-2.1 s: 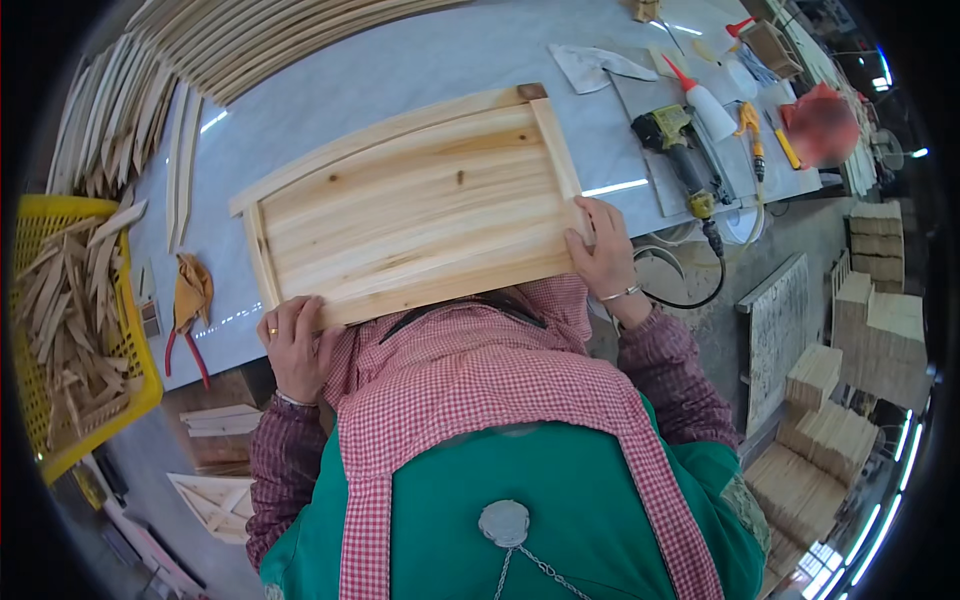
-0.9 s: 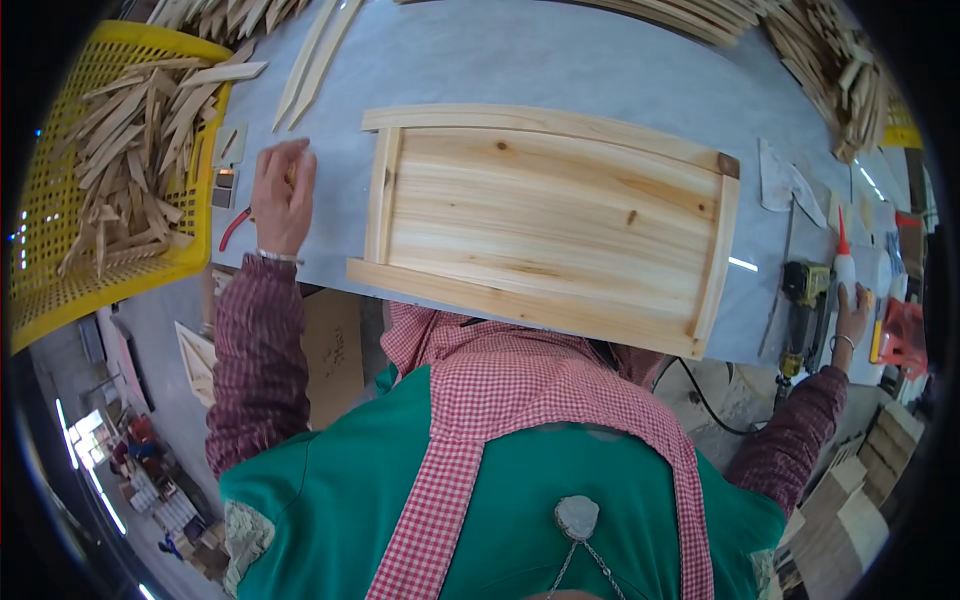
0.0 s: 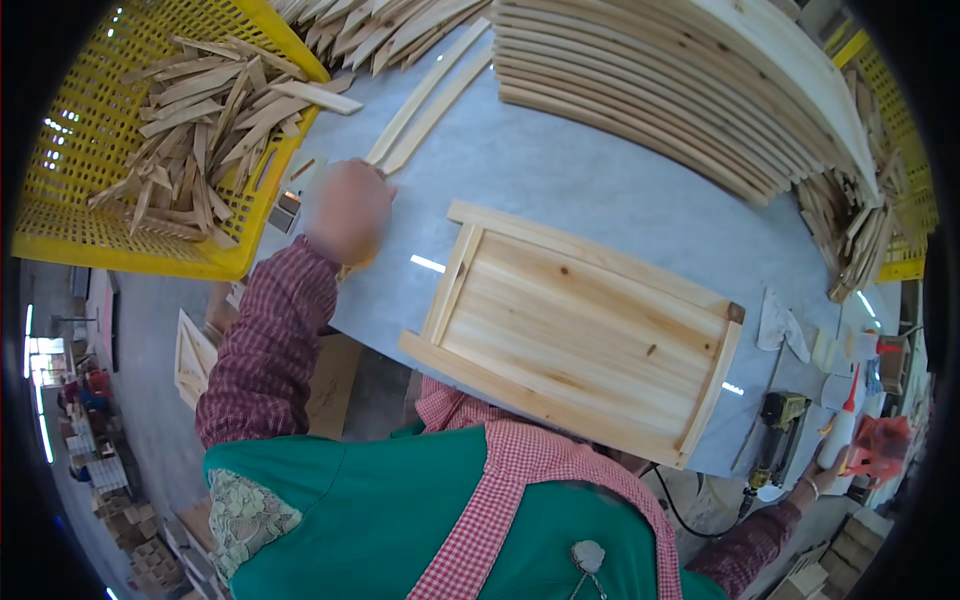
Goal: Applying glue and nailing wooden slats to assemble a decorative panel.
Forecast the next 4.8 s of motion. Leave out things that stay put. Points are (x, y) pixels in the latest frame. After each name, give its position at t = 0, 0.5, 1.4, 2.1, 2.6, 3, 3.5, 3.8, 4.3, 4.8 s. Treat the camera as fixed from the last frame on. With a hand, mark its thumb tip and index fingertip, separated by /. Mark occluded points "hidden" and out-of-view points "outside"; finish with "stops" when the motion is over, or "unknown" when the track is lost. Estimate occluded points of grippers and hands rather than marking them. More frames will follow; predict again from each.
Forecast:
white glue bottle with red nozzle: (840, 435) (835, 466) outside outside outside outside (672, 512) (660, 518) (630, 517) (640, 467)
long pointed wooden slat: (437, 108) (451, 66) (302, 127) (341, 154) (321, 159) (298, 223) (366, 259) (429, 225) (404, 242) (345, 282)
left hand: (386, 195)/(379, 182) (432, 103)/(413, 98) (306, 160)/(350, 145) (331, 218)/(316, 197) (323, 246)/(299, 222) (297, 221)/(365, 194) (356, 206)/(402, 220) (400, 280)/(397, 247) (391, 304)/(387, 268) (324, 238)/(379, 209)
right hand: (846, 447)/(842, 441) (853, 473)/(849, 455) (790, 403)/(799, 347) (785, 417)/(788, 363) (778, 419)/(780, 361) (775, 443)/(788, 363) (758, 490)/(774, 366) (774, 470)/(771, 364) (770, 452)/(759, 360) (717, 469)/(723, 360)

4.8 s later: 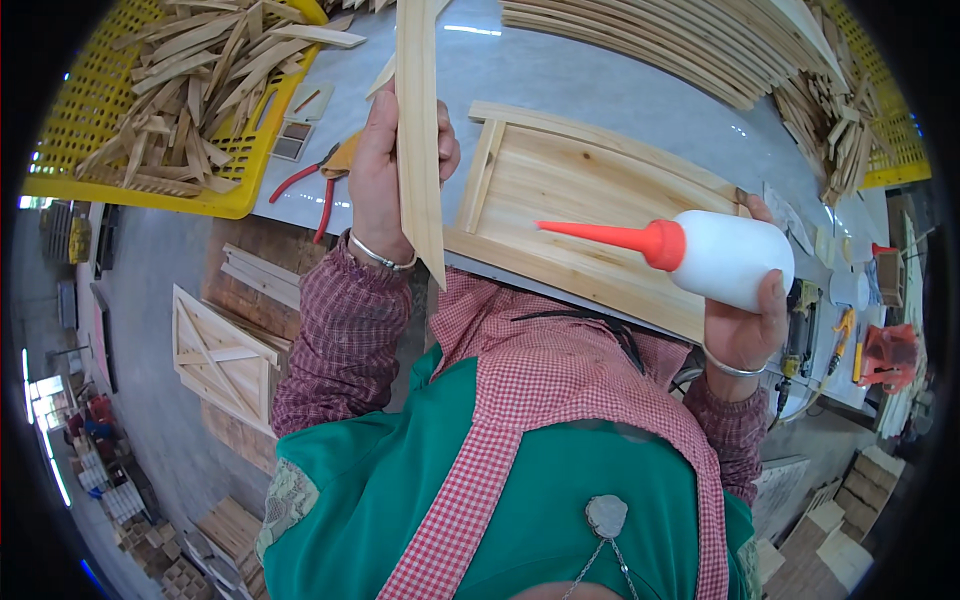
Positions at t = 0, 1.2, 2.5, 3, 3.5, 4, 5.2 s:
white glue bottle with red nozzle: (726, 258) (751, 207) (830, 163) (764, 254) (756, 258) (769, 268) (771, 269)
long pointed wooden slat: (418, 105) (528, 127) (592, 126) (652, 213) (653, 208) (619, 221) (613, 227)
left hand: (379, 91)/(431, 72) (496, 93)/(547, 113) (507, 188)/(534, 179) (536, 225)/(555, 199) (574, 215)/(596, 196) (592, 232)/(601, 210) (507, 149)/(504, 126)
right hand: (783, 272)/(751, 200) (785, 247)/(810, 175) (858, 179)/(851, 161) (789, 268)/(771, 245) (785, 272)/(766, 248) (790, 281)/(774, 253) (792, 282)/(778, 255)

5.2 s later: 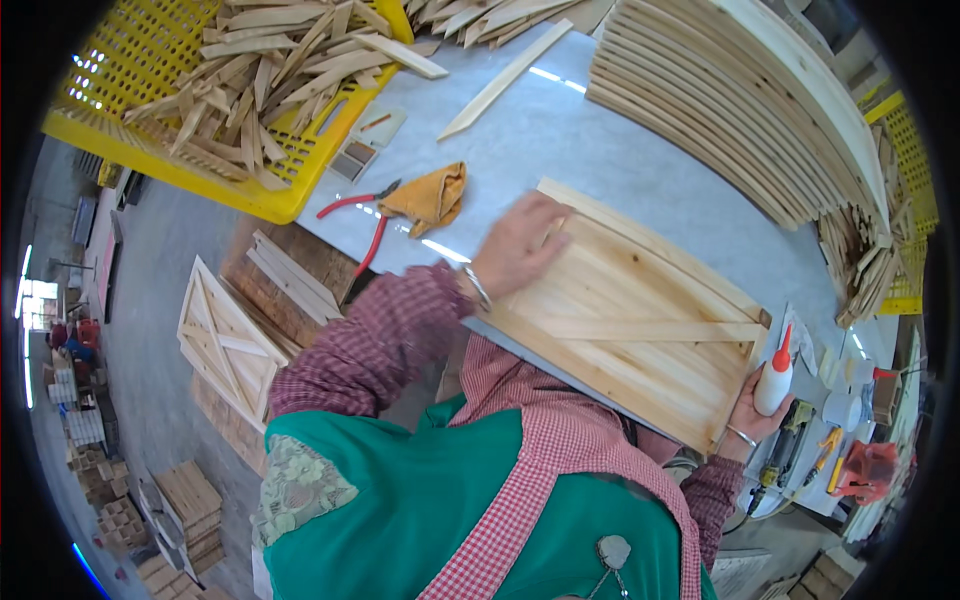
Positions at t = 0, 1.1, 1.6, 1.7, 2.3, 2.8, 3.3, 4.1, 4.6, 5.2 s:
white glue bottle with red nozzle: (774, 382) (772, 392) (760, 373) (759, 366) (743, 390) (757, 369) (791, 359) (751, 393) stops
short pale wooden slat: (402, 54) (432, 41) (523, 134) (568, 169) (648, 243) (658, 276) (668, 319) (637, 285) (629, 273) (633, 275)
left hand: (566, 240)/(568, 215) (418, 46)/(420, 40) (518, 100)/(558, 97) (562, 128)/(602, 130) (645, 190)/(678, 202) (659, 223)/(688, 242) (667, 271)/(684, 309) (620, 285)/(651, 278) (615, 273)/(641, 267) (620, 274)/(638, 265)
right hand: (791, 398)/(784, 370) (793, 401)/(783, 377) (782, 385)/(775, 359) (785, 383)/(778, 352) (765, 419)/(784, 363) (773, 394)/(799, 356) (808, 377)/(825, 353) (774, 408)/(765, 381) stops

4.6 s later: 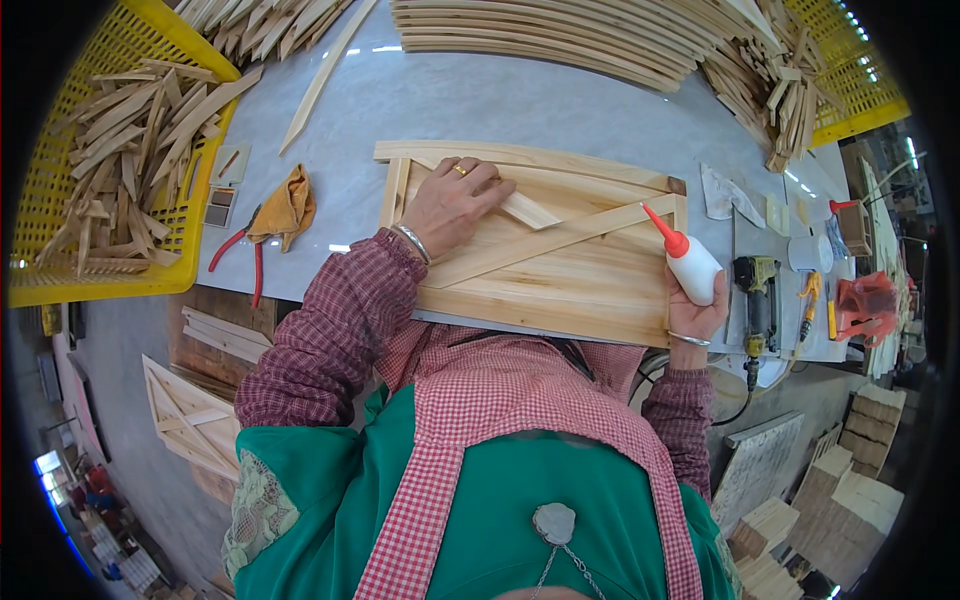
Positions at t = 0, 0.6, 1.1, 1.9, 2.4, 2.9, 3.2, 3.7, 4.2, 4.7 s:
white glue bottle with red nozzle: (691, 267) (689, 265) (687, 265) (669, 267) (706, 289) (707, 287) (711, 285) (709, 286) (708, 283) (729, 327)
short wooden slat with knot: hidden hidden hidden hidden (776, 129) (776, 129) (771, 132) (773, 142) (755, 145) (660, 257)
left hand: (483, 200)/(507, 183) (490, 200)/(505, 183) (488, 200)/(503, 186) (454, 207)/(497, 189) (604, 146)/(637, 140) (705, 118)/(723, 107) (711, 114)/(722, 98) (699, 127)/(689, 106) (618, 128)/(602, 116) (601, 324)/(624, 312)
right hand: (724, 273)/(704, 250) (722, 271)/(699, 247) (721, 271)/(698, 248) (701, 276)/(685, 252) (729, 303)/(715, 278) (730, 303)/(714, 277) (732, 302)/(714, 272) (729, 302)/(714, 273) (731, 296)/(717, 269) (754, 343)/(741, 315)

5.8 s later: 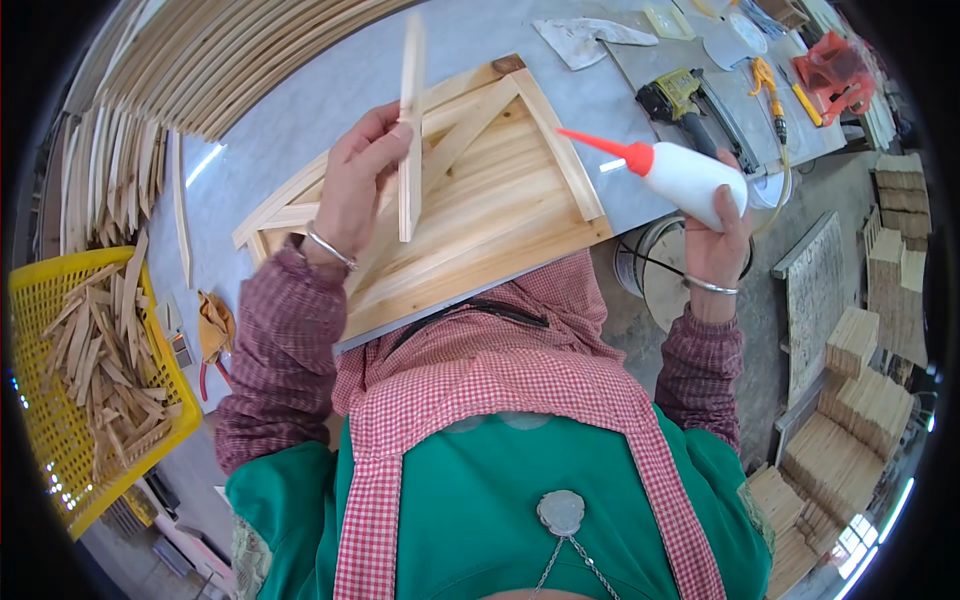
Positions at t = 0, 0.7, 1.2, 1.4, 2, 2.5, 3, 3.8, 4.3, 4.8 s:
white glue bottle with red nozzle: (693, 181) (636, 181) (663, 192) (623, 201) (587, 206) (609, 158) (644, 106) (729, 87) stops
short wooden slat with knot: (411, 132) (335, 201) (318, 208) (307, 214) (291, 228) (323, 224) (402, 172) (462, 154) (538, 196) (541, 204)
left hand: (413, 135)/(422, 129) (363, 142)/(394, 151) (359, 150)/(388, 156) (351, 151)/(384, 154) (357, 151)/(391, 159) (380, 164)/(422, 174) (406, 176)/(448, 179) (428, 230)/(428, 199) (478, 236)/(496, 201) (486, 229)/(504, 198)
right hand: (738, 191)/(719, 154) (707, 217)/(658, 125) (704, 224)/(722, 123) (663, 226)/(676, 123) (615, 225)/(646, 126) (622, 179)/(679, 99) (660, 117)/(705, 73) (746, 79)/(757, 87) (677, 150)/(675, 134) (600, 207)/(597, 194)

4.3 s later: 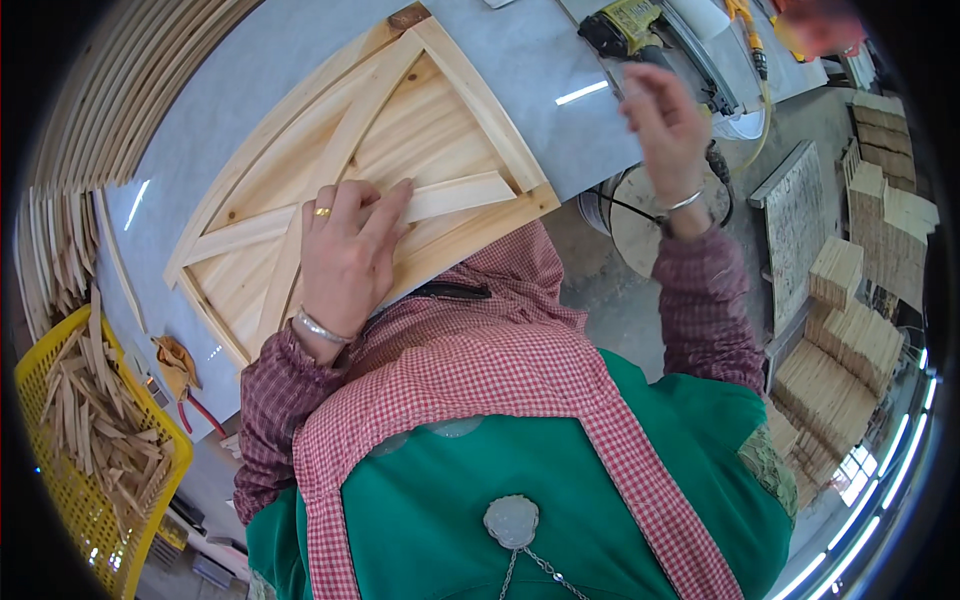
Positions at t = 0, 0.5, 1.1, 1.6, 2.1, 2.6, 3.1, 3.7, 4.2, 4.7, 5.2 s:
short wooden slat with knot: (427, 199) (438, 192) (433, 189) (420, 194) (419, 188) (424, 186) (388, 198) (406, 199) (414, 195) stops
left hand: (394, 227)/(407, 185) (405, 215)/(418, 177) (420, 203)/(434, 163) (400, 210)/(388, 165) (331, 224)/(306, 189) unknown
right hand: (632, 89)/(629, 69) (538, 167)/(535, 150) (518, 168)/(527, 140) (514, 173)/(524, 144) (514, 173)/(526, 141) (519, 173)/(528, 144) (429, 190)/(413, 167) (396, 208)/(354, 195) (394, 210)/(360, 193) (588, 101)/(573, 72) (668, 94)/(679, 50)

